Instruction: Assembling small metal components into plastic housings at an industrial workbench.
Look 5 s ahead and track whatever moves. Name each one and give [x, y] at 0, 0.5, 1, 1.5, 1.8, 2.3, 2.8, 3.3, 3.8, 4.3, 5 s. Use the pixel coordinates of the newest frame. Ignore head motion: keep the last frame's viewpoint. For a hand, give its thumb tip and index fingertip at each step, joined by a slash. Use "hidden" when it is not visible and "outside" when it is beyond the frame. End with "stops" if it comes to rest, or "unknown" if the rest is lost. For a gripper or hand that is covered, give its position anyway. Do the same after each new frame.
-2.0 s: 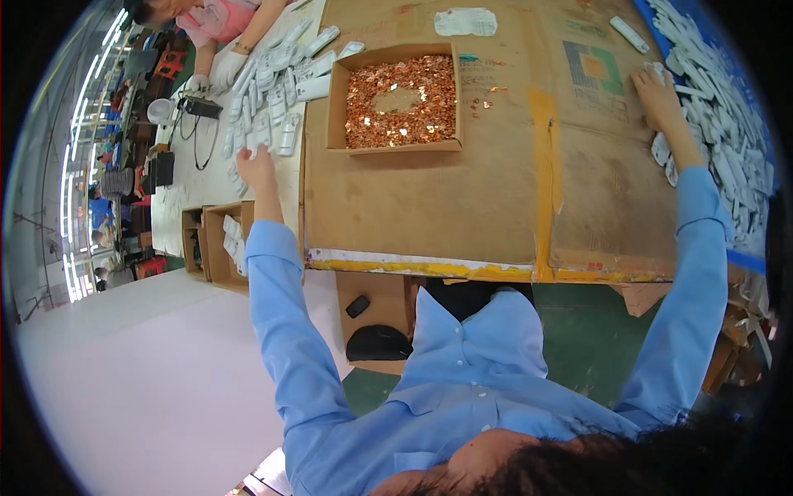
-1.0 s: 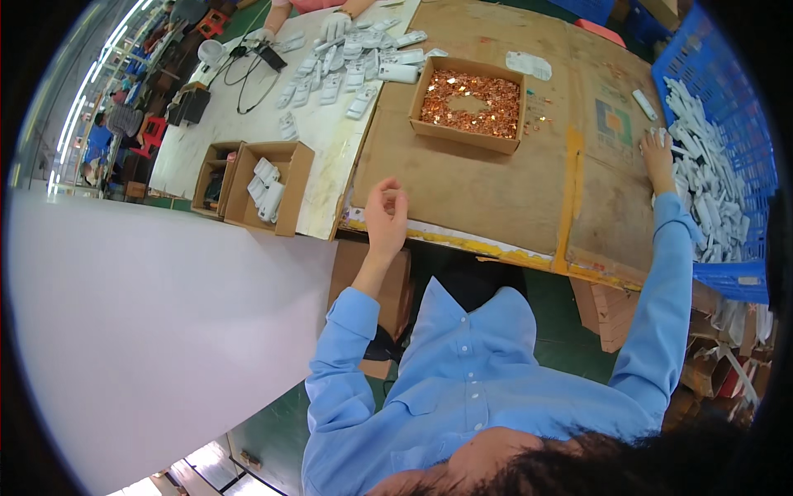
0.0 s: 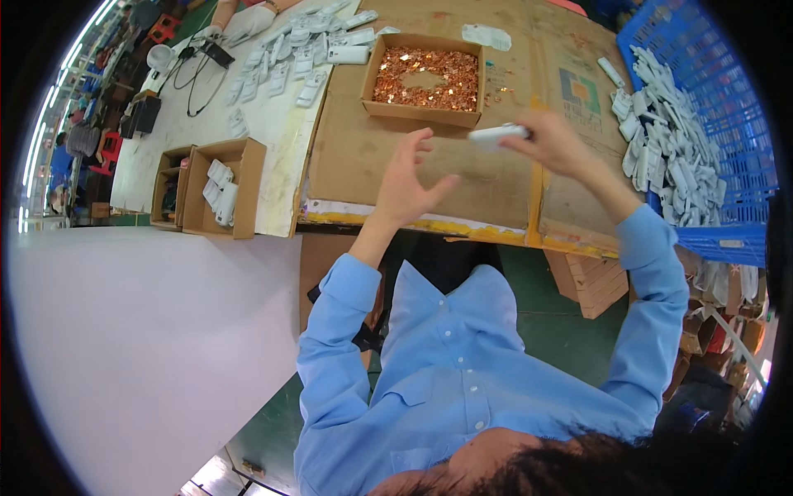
white plastic housing: [498, 135] [378, 140] [364, 136] [363, 135] [363, 135] [364, 135] [363, 134] [365, 137] [375, 141] [477, 199] [499, 248]
small copper contact: hidden hidden hidden hidden hidden hidden hidden [422, 65] [534, 113] [534, 218] [490, 232]
left hand: [450, 169]/[431, 134] [392, 157]/[376, 137] [371, 154]/[378, 140] [372, 153]/[378, 138] [371, 152]/[375, 136] [371, 152]/[375, 136] [371, 152]/[375, 136] [372, 151]/[376, 134] [371, 143]/[381, 128] [449, 179]/[487, 187] [472, 220]/[495, 222]
right hand: [506, 145]/[517, 137] [420, 93]/[418, 86] [410, 75]/[408, 72] [416, 81]/[422, 75] [416, 79]/[424, 74] [416, 80]/[410, 77] [421, 80]/[423, 74] [420, 56]/[423, 60] [532, 121]/[531, 121] [545, 217]/[542, 208] [496, 242]/[495, 236]

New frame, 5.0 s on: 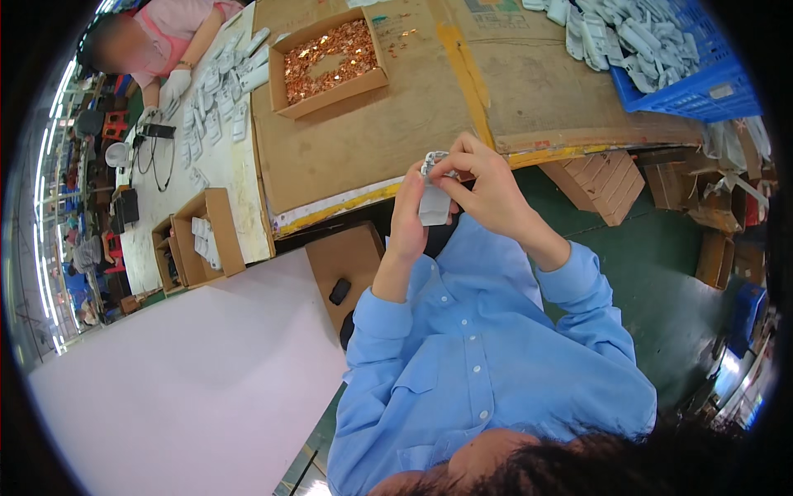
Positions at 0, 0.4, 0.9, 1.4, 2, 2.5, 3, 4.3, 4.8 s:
white plastic housing: [435, 188] [435, 192] [435, 197] [437, 199] [437, 197] [432, 198] [435, 200] [229, 138] [213, 141]
left hand: [410, 172]/[441, 163] [416, 177]/[441, 165] [427, 187]/[443, 174] [434, 186]/[447, 180] [436, 184]/[447, 186] [437, 190]/[444, 185] [438, 191]/[446, 187] [245, 136]/[220, 143] [217, 147]/[205, 150]
right hand: [441, 183]/[436, 178] [443, 177]/[445, 171] [441, 183]/[450, 167] [444, 179]/[452, 169] [445, 182]/[455, 171] [444, 182]/[451, 170] [446, 186]/[453, 172] [516, 21]/[525, 7] [516, 21]/[517, 11]

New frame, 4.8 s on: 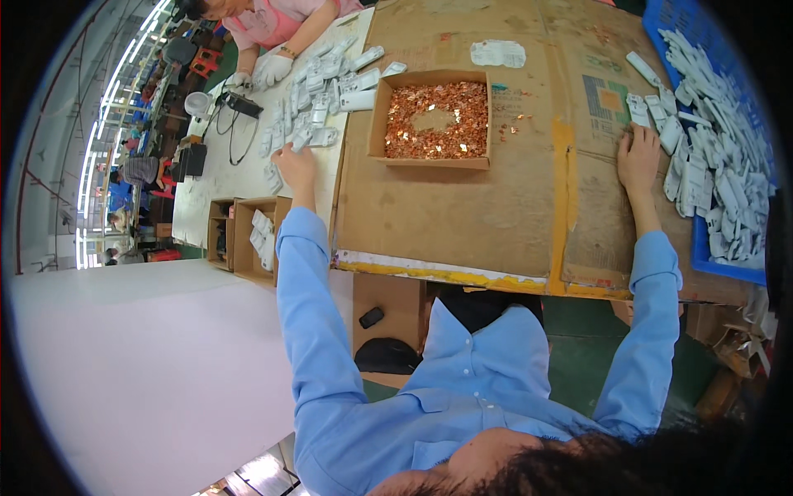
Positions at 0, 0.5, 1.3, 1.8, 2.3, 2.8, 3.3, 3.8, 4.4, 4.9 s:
white plastic housing: [638, 110] [524, 138] [412, 196] [411, 201] [411, 200] [411, 201] [412, 201] [414, 201] [413, 195] [467, 247]
small copper contact: hidden hidden hidden hidden hidden hidden hidden hidden [433, 108] [526, 262]
left hand: [303, 147]/[290, 144] [420, 197]/[430, 192] [411, 187]/[414, 187] [412, 193]/[414, 191] [411, 191]/[412, 191] [412, 192]/[413, 192] [411, 192]/[413, 192] [412, 192]/[414, 192] [413, 188]/[414, 185] [471, 237]/[475, 231]
right hand: [628, 134]/[633, 123] [542, 175]/[539, 168] [431, 107]/[435, 105] [432, 108]/[435, 99] [440, 113]/[450, 101] [447, 101]/[454, 94] [447, 106]/[453, 104] [449, 107]/[453, 101] [435, 119]/[440, 122] [526, 264]/[526, 260]

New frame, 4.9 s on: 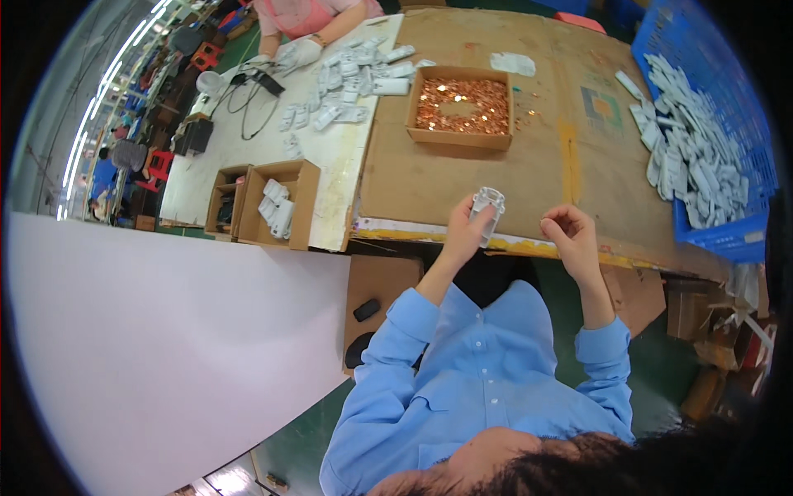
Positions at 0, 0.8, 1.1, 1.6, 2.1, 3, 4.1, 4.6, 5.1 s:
white plastic housing: [487, 213] [542, 271] [544, 272] [542, 272] [539, 273] [536, 275] [472, 237] [349, 155] [313, 113]
small copper contact: [544, 219] [539, 264] [533, 262] [531, 265] [531, 262] [529, 266] hidden hidden hidden
left hand: [490, 205]/[492, 201] [524, 267]/[531, 260] [526, 274]/[534, 262] [521, 273]/[531, 265] [525, 266]/[530, 268] [522, 271]/[525, 273] [457, 232]/[459, 232] [346, 150]/[345, 153] [320, 113]/[291, 116]
right hand: [544, 221]/[543, 218] [542, 272]/[544, 268] [536, 269]/[539, 265] [536, 269]/[547, 259] [536, 266]/[545, 261] [532, 271]/[542, 265] [580, 218]/[588, 209] [657, 181]/[664, 176] [656, 181]/[663, 175]

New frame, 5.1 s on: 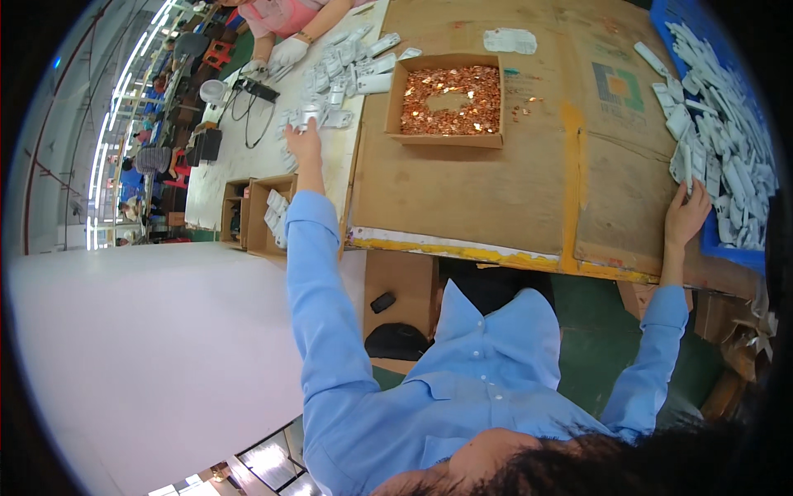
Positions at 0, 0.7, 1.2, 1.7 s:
white plastic housing: [685, 165] [685, 165] [687, 170] [467, 209]
left hand: [314, 118]/[288, 124] [325, 109]/[304, 127] [360, 139]/[343, 132] [462, 200]/[466, 184]
right hand: [685, 182]/[694, 174] [686, 183]/[696, 177] [687, 181]/[695, 173] [498, 229]/[484, 217]

